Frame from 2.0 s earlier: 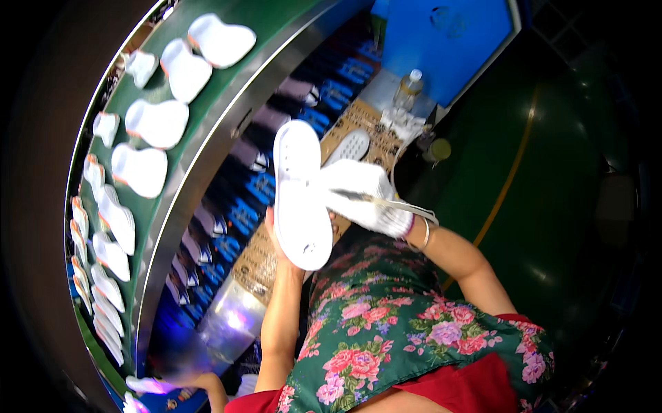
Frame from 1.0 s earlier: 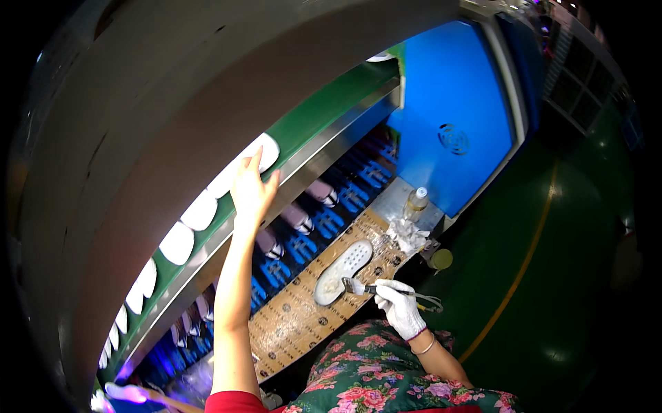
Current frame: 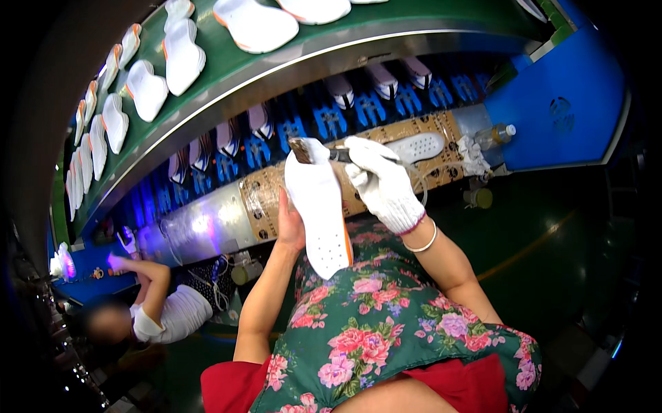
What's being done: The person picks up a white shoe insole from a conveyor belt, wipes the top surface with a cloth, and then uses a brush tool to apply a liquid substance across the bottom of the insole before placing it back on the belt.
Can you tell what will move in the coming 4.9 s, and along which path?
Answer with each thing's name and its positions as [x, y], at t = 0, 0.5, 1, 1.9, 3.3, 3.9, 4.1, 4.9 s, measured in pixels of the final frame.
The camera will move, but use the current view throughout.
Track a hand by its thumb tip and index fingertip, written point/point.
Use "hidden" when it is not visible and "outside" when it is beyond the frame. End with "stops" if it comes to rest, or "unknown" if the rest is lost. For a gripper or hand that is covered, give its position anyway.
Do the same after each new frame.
glue brush with feed tube: [339, 155] [321, 158] [317, 168] [303, 217] [310, 225] [348, 167] [340, 191] [325, 149]
white insole with orange trim: [319, 209] [305, 194] [305, 193] [252, 163] [317, 168] [303, 167] [302, 189] [315, 171]
left hand: [277, 186]/[325, 180] [263, 187]/[332, 170] [268, 186]/[313, 162] [214, 175]/[279, 151] [316, 130]/[332, 150] [309, 160]/[331, 152] [285, 182]/[312, 170] [294, 196]/[331, 163]
right hand: [360, 152]/[351, 141] [326, 171]/[320, 153] [323, 193]/[315, 178] [305, 238]/[294, 228] [314, 231]/[305, 224] [354, 175]/[348, 162] [343, 198]/[340, 186] [327, 201]/[324, 162]

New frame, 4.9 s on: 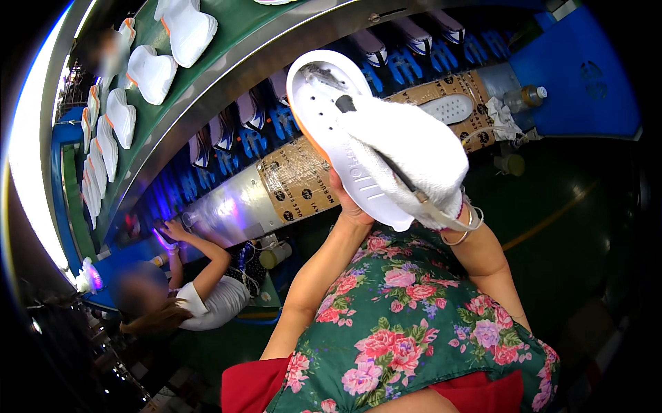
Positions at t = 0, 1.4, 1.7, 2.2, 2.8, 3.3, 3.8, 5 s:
glue brush with feed tube: [357, 116] [347, 179] [360, 195] [371, 197] [355, 219] [437, 112] [505, 177] [365, 118]
white insole with orange trim: [346, 141] [311, 118] [312, 113] [333, 109] [357, 120] [378, 131] outside hidden
left hand: [326, 170]/[361, 132] [279, 143]/[348, 102] [275, 142]/[344, 100] [275, 137]/[365, 109] [273, 121]/[377, 116] [323, 126]/[389, 124] outside [207, 146]/[221, 132]
right hand: [364, 174]/[357, 130] [355, 193]/[349, 175] [365, 209]/[357, 195] [373, 214]/[367, 201] [364, 237]/[356, 228] [432, 138]/[432, 121] [508, 183]/[511, 170] [391, 116]/[379, 104]

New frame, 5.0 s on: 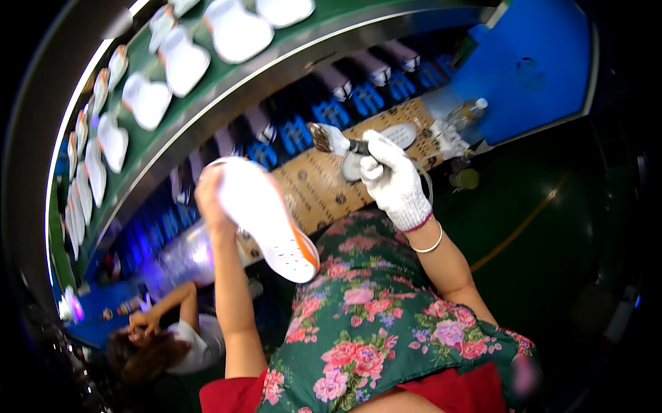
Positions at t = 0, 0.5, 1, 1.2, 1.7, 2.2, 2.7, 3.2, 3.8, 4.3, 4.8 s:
glue brush with feed tube: [359, 147] [286, 198] [286, 206] [290, 182] [282, 236] [282, 245] [287, 248] [287, 239] [312, 177] [311, 200] [295, 184]
white insole with orange trim: [264, 217] [285, 228] [294, 210] [285, 214] [257, 201] [235, 184] [245, 171] [291, 172] [281, 175] [286, 201] [283, 187]
left hand: [216, 171]/[227, 160] [251, 218]/[307, 213] [261, 207]/[304, 178] [246, 213]/[297, 178] [221, 211]/[278, 178] [196, 201]/[242, 161] [202, 173]/[264, 146] [256, 150]/[291, 153] [268, 163]/[296, 151] [240, 205]/[281, 178] [260, 208]/[295, 169]
right hand: [378, 144]/[368, 136] [296, 204]/[291, 189] [300, 211]/[286, 201] [301, 202]/[291, 190] [294, 243]/[283, 234] [295, 258]/[283, 252] [295, 258]/[283, 251] [296, 252]/[282, 250] [321, 180]/[314, 169] [320, 205]/[313, 195] [311, 203]/[304, 186]

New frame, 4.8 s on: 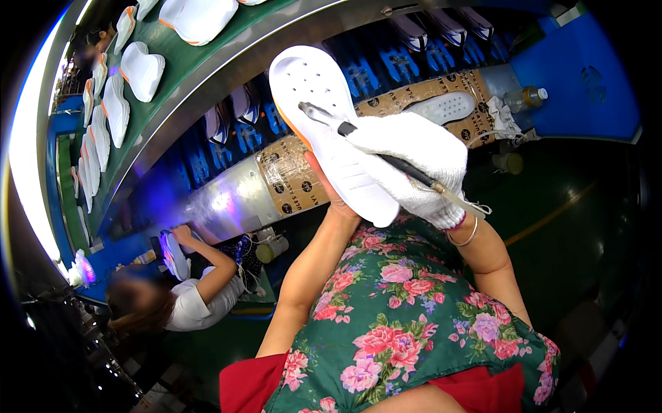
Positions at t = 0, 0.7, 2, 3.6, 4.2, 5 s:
glue brush with feed tube: [354, 133] [334, 135] [353, 176] [368, 188] [494, 172] [427, 147]
white insole with orange trim: [331, 136] [326, 117] [322, 106] [362, 94] [416, 43] outside
left hand: [302, 157]/[344, 118] [312, 148]/[350, 111] [286, 127]/[356, 91] [301, 98]/[371, 94] [349, 65]/[443, 34] outside
right hand: [370, 159]/[365, 137] [347, 155]/[346, 130] [367, 190]/[360, 171] [379, 202]/[373, 187] [499, 178]/[501, 165] [434, 147]/[429, 140]

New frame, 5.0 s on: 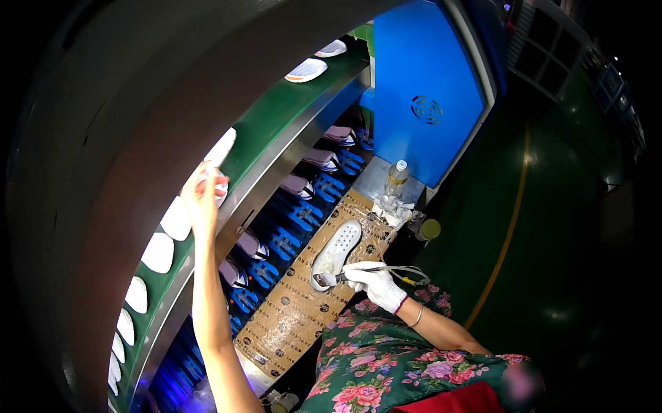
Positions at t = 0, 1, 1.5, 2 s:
glue brush with feed tube: [346, 276] [249, 339] [246, 354] [242, 349]
white insole with orange trim: [215, 157] [268, 356] [264, 348] [251, 348]
left hand: [212, 173]/[212, 166] [242, 358]/[276, 337] [238, 359]/[257, 322] [225, 359]/[242, 324]
right hand: [350, 273]/[346, 269] [258, 340]/[249, 333] [262, 356]/[245, 352] [255, 359]/[245, 355]

